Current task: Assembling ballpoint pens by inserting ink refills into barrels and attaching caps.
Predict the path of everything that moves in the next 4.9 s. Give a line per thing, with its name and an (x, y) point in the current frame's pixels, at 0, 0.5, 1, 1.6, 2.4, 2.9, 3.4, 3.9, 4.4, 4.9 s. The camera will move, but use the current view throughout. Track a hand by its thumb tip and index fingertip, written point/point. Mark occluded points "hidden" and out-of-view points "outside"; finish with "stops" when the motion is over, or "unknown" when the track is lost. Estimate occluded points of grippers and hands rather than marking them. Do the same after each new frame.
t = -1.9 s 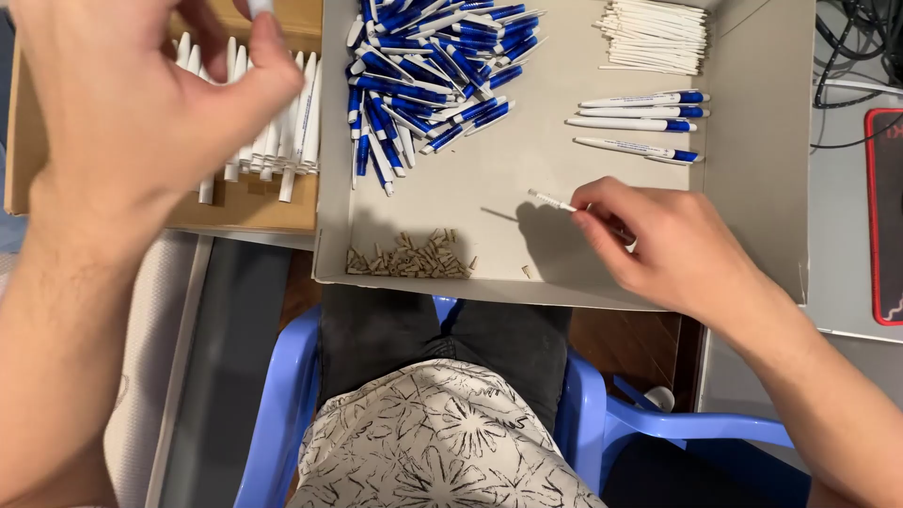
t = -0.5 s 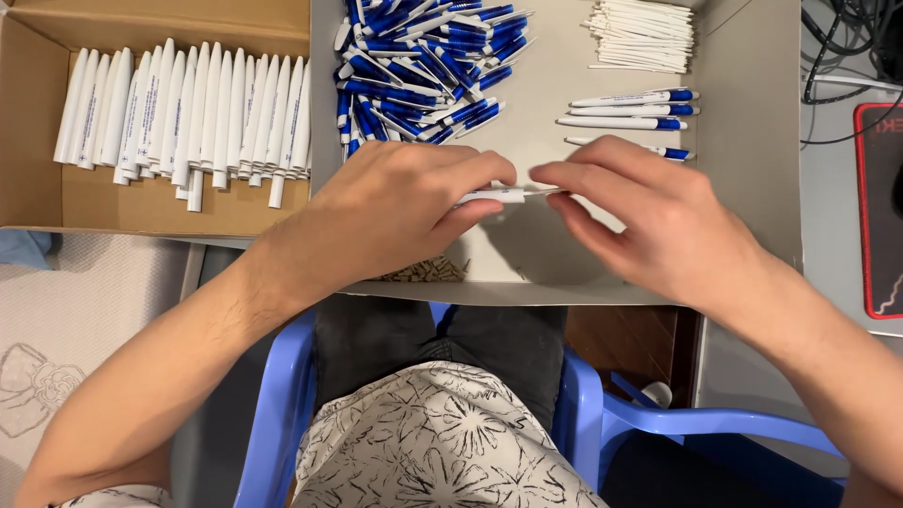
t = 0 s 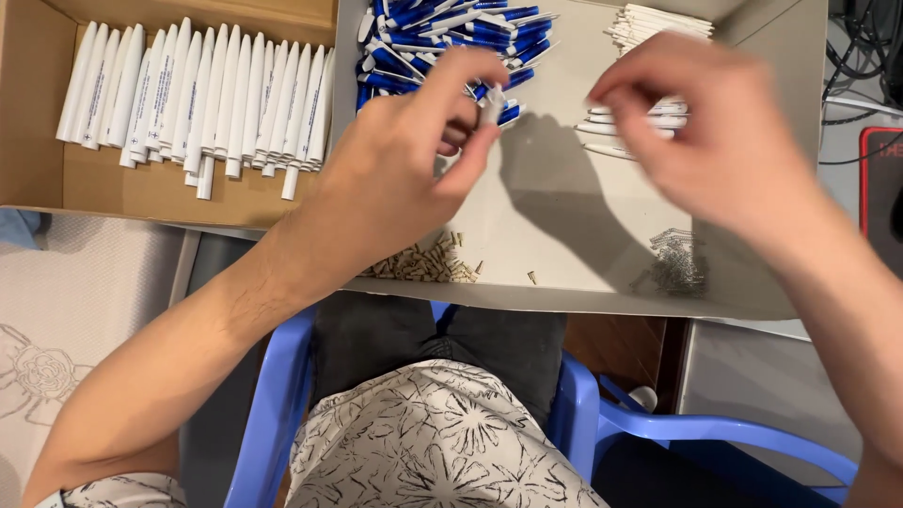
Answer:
white pen barrel: (490, 109) (458, 103) (456, 107) (451, 108) (458, 124) (474, 142) (491, 160) (507, 177) (501, 202) (501, 200)
blue pen cap with white clip: hidden hidden hidden hidden hidden (499, 175) (523, 215) (550, 180) (535, 208) (536, 199)
left hand: (488, 132)/(504, 91) (454, 103)/(477, 96) (452, 113)/(477, 71) (442, 119)/(465, 91) (439, 140)/(464, 119) (504, 185)/(497, 162) (507, 228)/(523, 211) (516, 187)/(526, 181) (510, 215)/(528, 204) (511, 210)/(519, 204)
right hand: (621, 94)/(594, 102) (477, 206)/(462, 192) (464, 246)/(461, 232) (494, 198)/(465, 184) (510, 165)/(530, 178) (530, 173)/(524, 178) (545, 216)/(533, 223) (588, 181)/(591, 170) (548, 213)/(560, 202) (549, 209)/(567, 198)

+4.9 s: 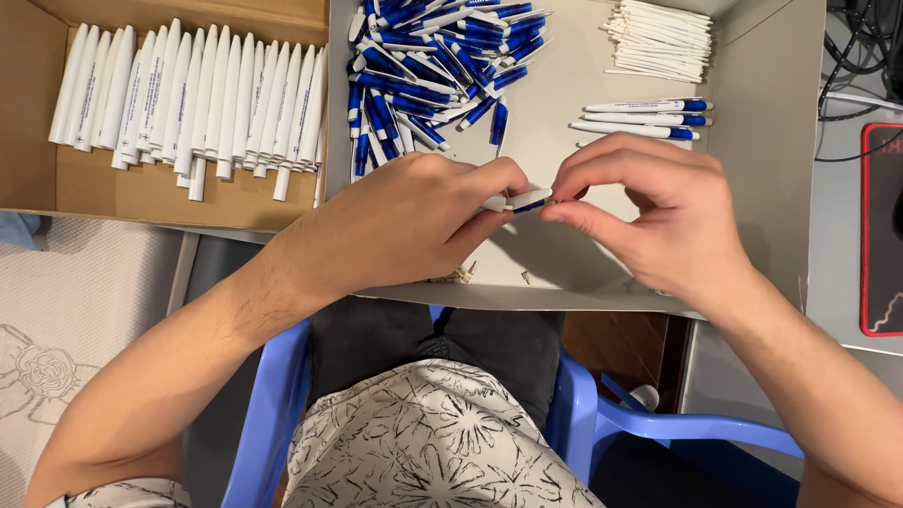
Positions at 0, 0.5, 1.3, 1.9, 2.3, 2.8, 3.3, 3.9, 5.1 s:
white pen barrel: (494, 203) (494, 207) (497, 211) (497, 209) (496, 207) (497, 204) (499, 177) (484, 170) (501, 195)
blue pen cap with white clip: (529, 202) (528, 204) (531, 209) (531, 206) (531, 202) (534, 201) (565, 177) (569, 174) (556, 189)
left hand: (503, 213)/(512, 207) (500, 217)/(515, 210) (507, 223)/(512, 212) (507, 222)/(516, 207) (508, 221)/(513, 206) (511, 220)/(513, 200) (513, 203)/(524, 184) (493, 173)/(512, 161) (503, 226)/(508, 199)
right hand: (542, 212)/(560, 201) (539, 217)/(557, 202) (539, 219)/(551, 201) (549, 206)/(558, 191) (546, 203)/(560, 186) (542, 209)/(540, 193) (571, 185)/(575, 168) (556, 180)/(546, 158) (541, 198)/(546, 180)

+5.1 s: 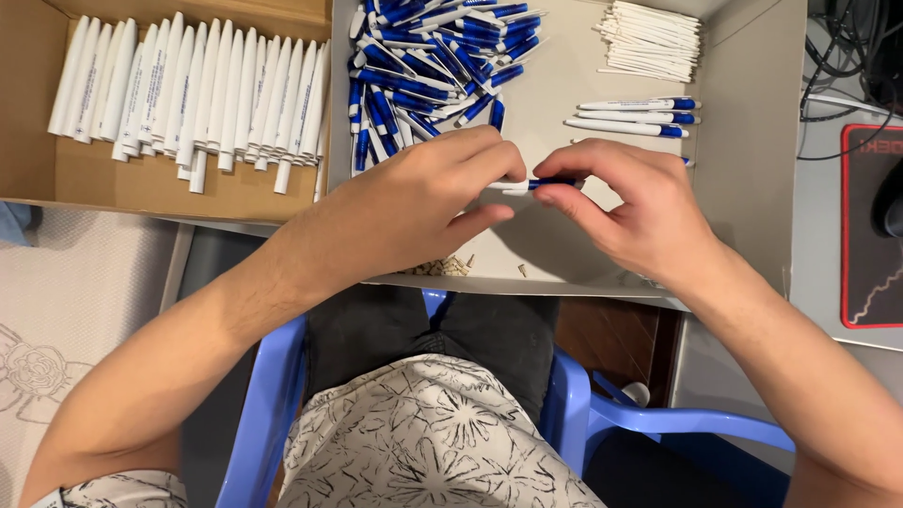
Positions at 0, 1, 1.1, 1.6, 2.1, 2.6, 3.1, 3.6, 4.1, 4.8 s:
blue pen cap with white clip: (553, 182) (555, 193) (537, 199) (546, 193) (529, 200) (549, 196) (544, 196) (527, 199) (566, 198) (557, 200)
small beige click plunger: hidden hidden hidden hidden hidden hidden hidden hidden (540, 193) (511, 218)
left hand: (503, 218)/(508, 190) (505, 204)/(516, 186) (507, 214)/(511, 193) (514, 197)/(514, 184) (499, 211)/(513, 179) (503, 205)/(503, 188) (509, 206)/(523, 179) (504, 210)/(508, 188) (512, 204)/(510, 186) (509, 183)/(535, 147)
right hand: (539, 190)/(543, 173) (546, 203)/(540, 185) (552, 199)/(541, 208) (540, 205)/(542, 186) (540, 208)/(550, 211) (545, 211)/(546, 184) (533, 218)/(526, 179) (542, 204)/(546, 212) (536, 207)/(526, 191) (538, 207)/(530, 204)

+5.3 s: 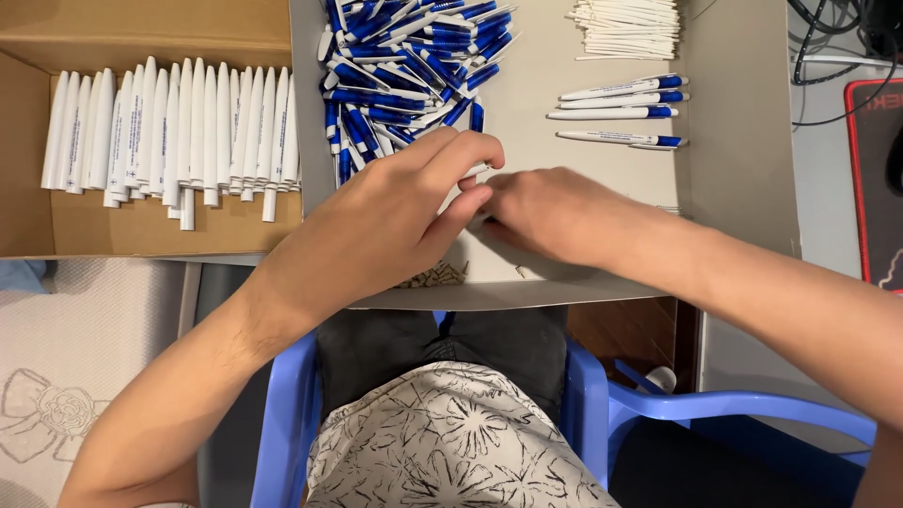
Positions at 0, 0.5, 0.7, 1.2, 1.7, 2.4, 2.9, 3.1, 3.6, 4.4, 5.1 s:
white pen barrel: (473, 172) (483, 198) (478, 202) (475, 197) (462, 178) (466, 186) (467, 195) (472, 202) (477, 180) (461, 187) (478, 192)
blue pen cap with white clip: (542, 199) (543, 201) (538, 203) (537, 202) (513, 200) (512, 203) (514, 206) (513, 203) (530, 178) (519, 187) (515, 188)
small beige click plunger: (494, 218) (502, 212) (500, 210) (502, 203) (505, 194) (506, 201) hidden hidden hidden hidden hidden
left hand: (485, 194)/(494, 175) (483, 210)/(503, 198) (487, 209)/(505, 201) (488, 207)/(506, 199) (495, 197)/(490, 180) (494, 195)/(493, 190) (498, 201)/(496, 189) (479, 187)/(489, 199) (501, 195)/(504, 172) (482, 193)/(491, 169) (487, 202)/(497, 179)
right hand: (484, 220)/(506, 231) (507, 213)/(497, 221) (506, 216)/(489, 221) (506, 220)/(489, 219) (514, 219)/(475, 209) (509, 225)/(481, 226) (507, 228)/(478, 215) (505, 227)/(481, 233) (518, 193)/(486, 177) (517, 201)/(517, 176) (514, 192)/(507, 186)

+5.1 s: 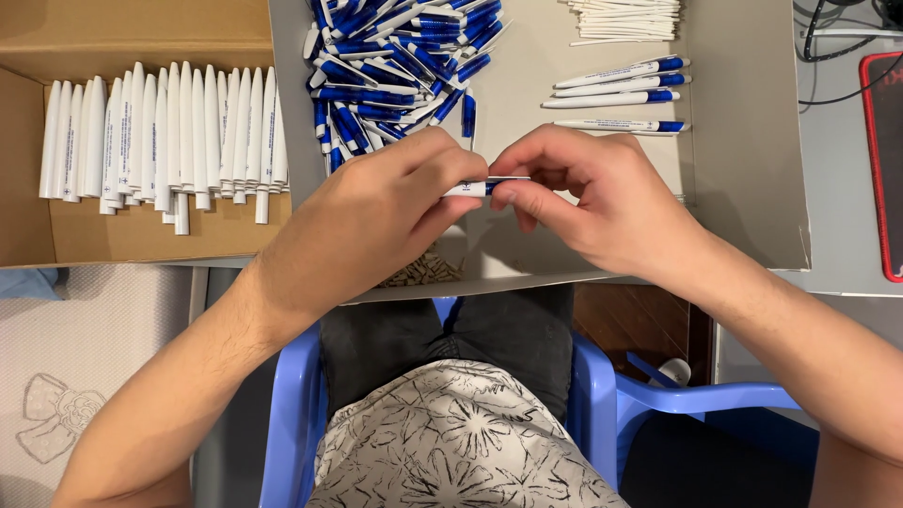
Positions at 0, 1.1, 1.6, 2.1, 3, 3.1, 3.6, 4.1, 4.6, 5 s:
left hand: (473, 199)/(482, 175) (476, 191)/(479, 188) (480, 207)/(485, 178) (483, 214)/(489, 161) (468, 208)/(475, 193) (476, 208)/(480, 181) (473, 200)/(484, 177) (472, 203)/(483, 180) (474, 207)/(468, 196) (476, 206)/(486, 180)
right hand: (502, 187)/(495, 182) (502, 189)/(486, 175) (511, 175)/(521, 220) (505, 190)/(509, 186) (499, 203)/(496, 173) (500, 202)/(504, 183) (497, 206)/(503, 175) (502, 198)/(509, 174) (504, 197)/(512, 184) (510, 178)/(512, 188)

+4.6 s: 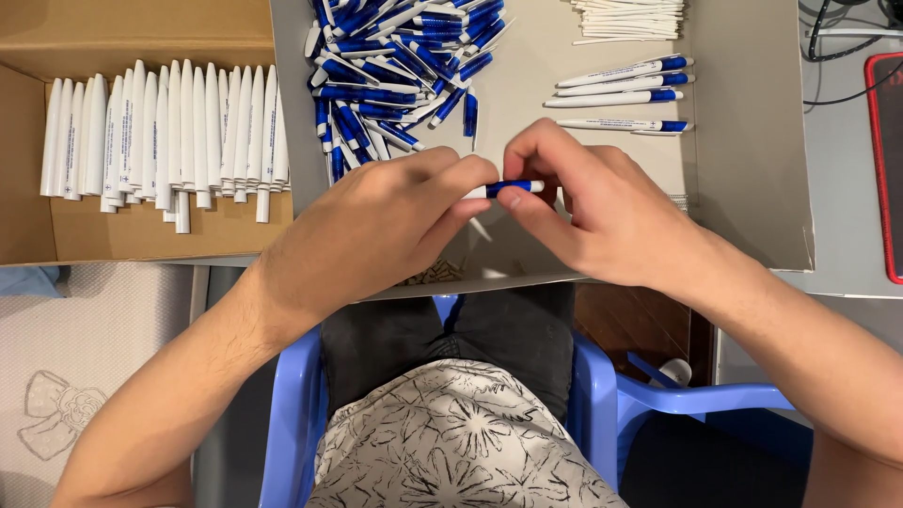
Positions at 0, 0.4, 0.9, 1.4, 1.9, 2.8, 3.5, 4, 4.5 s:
white pen barrel: (474, 192) (480, 190) (476, 186) (477, 167) (473, 175) (609, 122) (601, 116) (601, 116) hidden
blue pen cap with white clip: (514, 188) (506, 191) (509, 182) (531, 159) (516, 172) (672, 125) (670, 118) (670, 118) hidden
left hand: (477, 204)/(471, 193) (479, 204)/(489, 177) (476, 210)/(495, 164) (458, 180)/(447, 199) (461, 190)/(455, 182) (443, 176)/(439, 150) (439, 178)/(430, 157) (443, 178)/(430, 166) (483, 203)/(474, 132)
right hand: (507, 195)/(515, 181) (513, 176)/(515, 185) (518, 167)/(535, 188) (533, 155)/(525, 149) (511, 159)/(541, 204) (661, 101)/(699, 96) (633, 34)/(663, 35) (692, 24)/(711, 32) (540, 145)/(545, 138)

